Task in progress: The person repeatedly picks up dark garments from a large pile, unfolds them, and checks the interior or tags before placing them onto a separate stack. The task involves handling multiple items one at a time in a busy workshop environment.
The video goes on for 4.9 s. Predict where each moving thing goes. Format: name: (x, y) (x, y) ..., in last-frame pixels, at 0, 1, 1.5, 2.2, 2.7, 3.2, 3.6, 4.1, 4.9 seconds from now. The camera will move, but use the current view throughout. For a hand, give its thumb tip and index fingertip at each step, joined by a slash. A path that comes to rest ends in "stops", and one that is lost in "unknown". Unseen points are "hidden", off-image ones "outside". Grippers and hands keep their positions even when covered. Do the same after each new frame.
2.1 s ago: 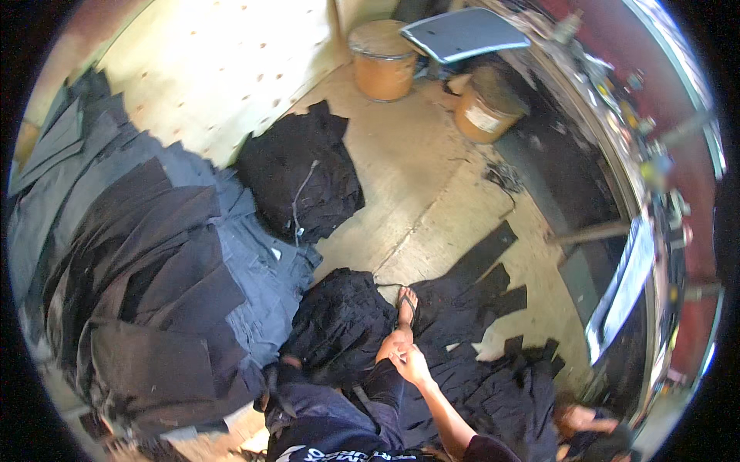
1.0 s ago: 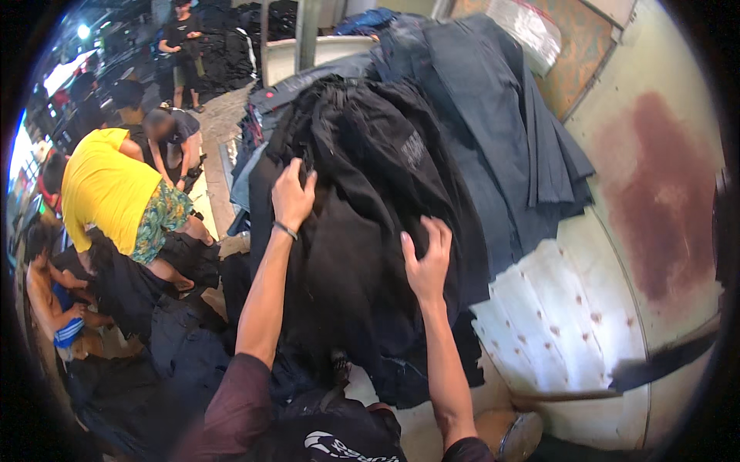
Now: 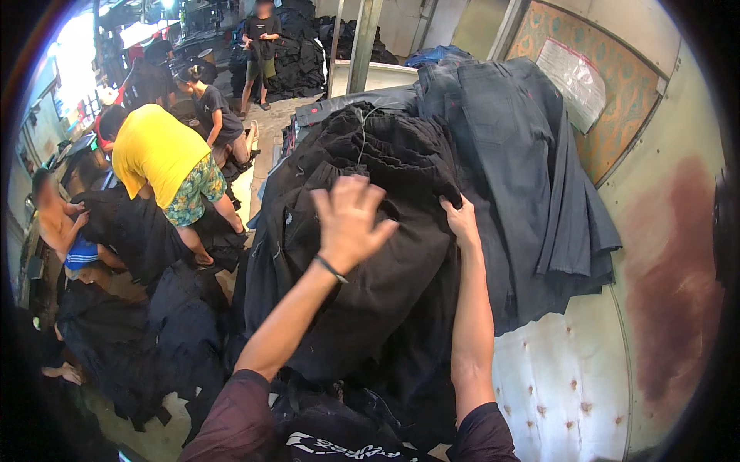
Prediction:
black trousers: (370, 243) (362, 258) (272, 350) outside (199, 401) (219, 413) (239, 441) (218, 443) (215, 445)
left hand: (390, 224)/(377, 192) (336, 213)/(344, 218) (202, 350)/(250, 349) outside (174, 447)/(186, 437) (177, 448)/(189, 440) outside outside/(163, 459) outside
right hand: (439, 197)/(443, 192) (419, 231)/(437, 208) outside/(212, 442) outside outside/(159, 443) (178, 459)/(175, 436) (179, 439)/(187, 440) outside/(155, 458) (160, 453)/(160, 442)

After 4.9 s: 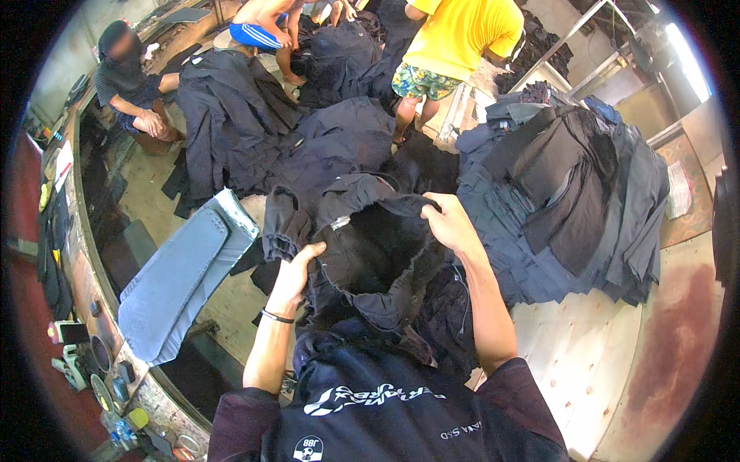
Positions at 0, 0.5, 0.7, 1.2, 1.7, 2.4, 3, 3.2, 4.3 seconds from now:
black trousers: (376, 254) (361, 252) (361, 252) (375, 324) (484, 235) (458, 304) stops
black trousers: hidden hidden hidden (344, 244) (335, 261) (390, 258) (443, 200) (457, 193) (557, 309)
black trousers: hidden hidden hidden (300, 233) (284, 224) (337, 238) (341, 181) (356, 177) (399, 237)
left hand: (316, 246)/(318, 240) (313, 234)/(315, 226) (316, 236)/(315, 219) (333, 259)/(334, 239) (309, 236)/(316, 233) (370, 267)/(356, 244) (383, 205)/(360, 177) (395, 202)/(371, 177) (387, 213)/(378, 217)
right hand: (418, 210)/(416, 202) (395, 239)/(407, 235) (393, 260)/(402, 240) (413, 291)/(397, 260) (554, 226)/(552, 209) (409, 256)/(435, 209) (437, 185)/(440, 168) (447, 173)/(438, 170) (580, 302)/(583, 289)

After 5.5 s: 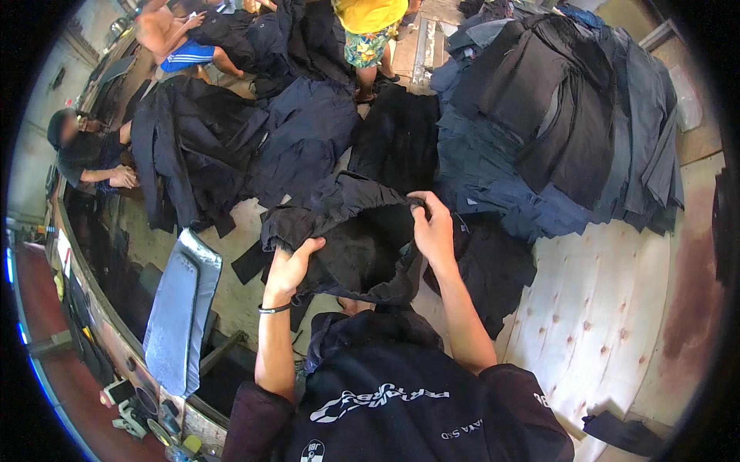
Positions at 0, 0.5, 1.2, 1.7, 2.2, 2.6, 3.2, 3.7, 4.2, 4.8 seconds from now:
black trousers: (358, 237) (340, 213) (372, 223) (376, 239) (396, 219) (359, 207) (371, 253) (541, 279) (495, 256) (495, 256)
black trousers: (283, 225) (264, 199) (286, 199) (282, 202) (284, 155) (264, 159) (291, 248) (317, 263) (364, 214) (366, 180)
left hand: (319, 241)/(315, 223) (289, 227)/(287, 213) (305, 221)/(294, 213) (296, 235)/(290, 216) (304, 224)/(294, 194) (277, 201)/(275, 185) (323, 262)/(294, 239) (327, 251)/(328, 248) (394, 205)/(389, 199) (336, 146)/(333, 115)
right hand: (412, 207)/(408, 197) (354, 189)/(350, 166) (382, 202)/(394, 207) (383, 214)/(404, 196) (406, 186)/(392, 154) (355, 202)/(369, 196) (396, 254)/(399, 258) (598, 273)/(599, 276) (438, 210)/(448, 181) (426, 133)/(413, 111)

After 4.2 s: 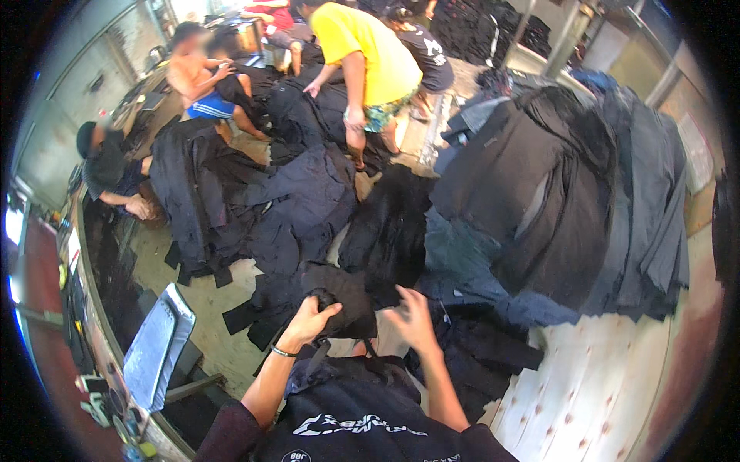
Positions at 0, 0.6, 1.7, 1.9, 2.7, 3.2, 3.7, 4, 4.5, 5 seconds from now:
black trousers: (335, 300) (333, 273) (278, 306) (276, 307) (486, 354) (469, 351) stops
black trousers: (538, 185) (538, 185) (538, 185) (538, 185) (538, 185) (538, 185) (527, 171) (532, 174) (545, 156) (387, 278)
left hand: (339, 306)/(340, 299) (267, 261)/(268, 231) (185, 284)/(182, 262) (191, 279)/(192, 260) (292, 338)/(290, 342) (346, 275)/(344, 276) (297, 361)/(295, 369) (294, 342)/(289, 343) (480, 204)/(472, 118) (353, 261)/(361, 235)
right hand: (385, 315)/(401, 286) (359, 250)/(349, 227) (233, 292)/(244, 278) (262, 319)/(271, 302) (543, 358)/(549, 348) (584, 206)/(590, 206) (592, 149)/(613, 163) (589, 145)/(601, 150) (593, 158)/(593, 147) (422, 211)/(434, 182)

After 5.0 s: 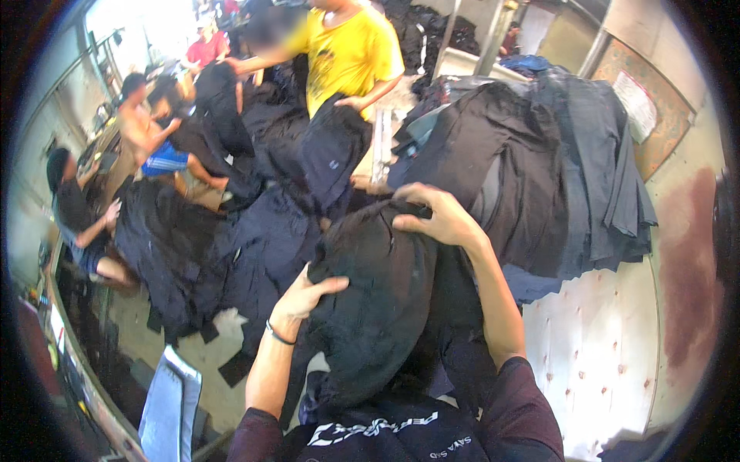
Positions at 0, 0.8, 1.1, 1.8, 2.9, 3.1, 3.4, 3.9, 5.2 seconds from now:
black trousers: (376, 295) (317, 332) (311, 335) (323, 343) (485, 321) stops
black trousers: hidden (272, 295) (269, 297) (277, 313) (355, 300) (360, 301) (353, 293) (338, 289) (536, 339)
left hand: (346, 285)/(346, 260) (271, 315)/(274, 318) (258, 320)/(264, 323) (269, 330)/(269, 324) (371, 282)/(370, 284) (349, 265)/(345, 247) (347, 252)/(340, 238) (313, 260)/(309, 247) (322, 387)/(311, 390)
right hand: (401, 226)/(404, 198) (324, 322)/(321, 301) (323, 325)/(323, 303) (352, 342)/(357, 332) (387, 302)/(396, 264) (407, 265)/(394, 254) (376, 274)/(378, 248) (352, 271)/(359, 260) (566, 320)/(568, 313)

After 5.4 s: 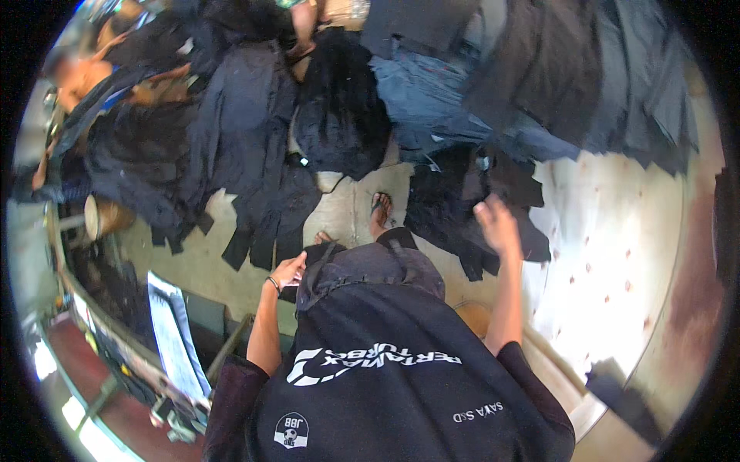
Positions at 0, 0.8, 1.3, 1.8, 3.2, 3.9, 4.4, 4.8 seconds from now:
black trousers: (509, 58) (509, 58) (509, 58) outside (341, 165) (289, 190) (261, 201) (266, 213)
left hand: (305, 255)/(301, 272) (421, 241)/(424, 233) (352, 210)/(351, 209) (301, 274)/(295, 279) (291, 216)/(300, 180) (241, 221)/(243, 206) (183, 242)/(196, 227) (186, 243)/(200, 228)
right hand: (482, 209)/(488, 204) (469, 139)/(471, 139) outside/(582, 2) outside (324, 120)/(312, 66) (280, 175)/(265, 142) (197, 184)/(219, 155) (184, 174)/(233, 180)

